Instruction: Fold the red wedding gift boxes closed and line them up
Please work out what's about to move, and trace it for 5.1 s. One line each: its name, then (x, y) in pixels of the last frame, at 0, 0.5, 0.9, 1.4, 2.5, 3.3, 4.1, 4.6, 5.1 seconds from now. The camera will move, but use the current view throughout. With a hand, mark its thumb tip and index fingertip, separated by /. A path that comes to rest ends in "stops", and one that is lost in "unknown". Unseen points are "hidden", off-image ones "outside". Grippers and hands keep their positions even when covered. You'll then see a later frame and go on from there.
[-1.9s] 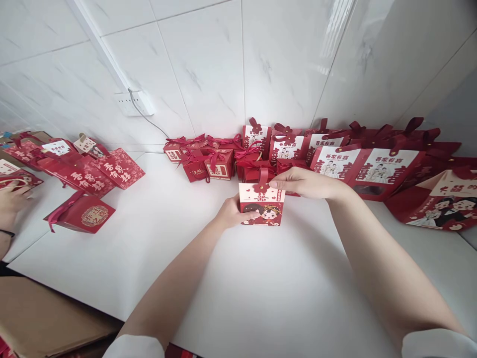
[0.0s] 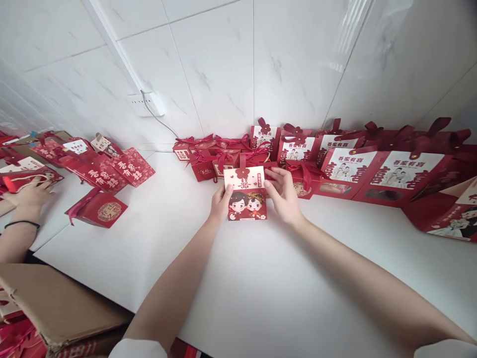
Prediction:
red and white gift box with cartoon couple: (245, 194) (239, 200) (241, 195) (241, 194) (239, 193) (241, 193) (241, 192) (241, 193) (237, 203)
left hand: (233, 186)/(237, 187) (228, 197)/(225, 197) (239, 211)/(237, 201) (240, 210)/(236, 201) (225, 195)/(231, 206) (237, 213)/(237, 202) (237, 209)/(237, 201) (235, 208)/(238, 199) (200, 184)/(209, 190)
right hand: (267, 183)/(271, 175) (250, 206)/(250, 210) (254, 201)/(253, 209) (252, 210)/(256, 215) (259, 201)/(264, 216) (258, 202)/(264, 215) (258, 202)/(261, 216) (258, 202)/(264, 215) (254, 215)/(264, 224)

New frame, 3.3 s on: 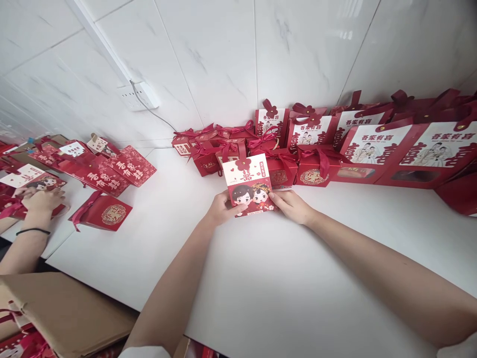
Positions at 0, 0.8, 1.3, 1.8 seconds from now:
red and white gift box with cartoon couple: (249, 185) (249, 185) (249, 185) (245, 196)
left hand: (247, 207)/(245, 196) (246, 203)/(245, 194) (244, 202)/(246, 192) (204, 179)/(214, 185)
right hand: (269, 194)/(276, 207) (269, 194)/(273, 208) (269, 193)/(276, 207) (265, 208)/(277, 217)

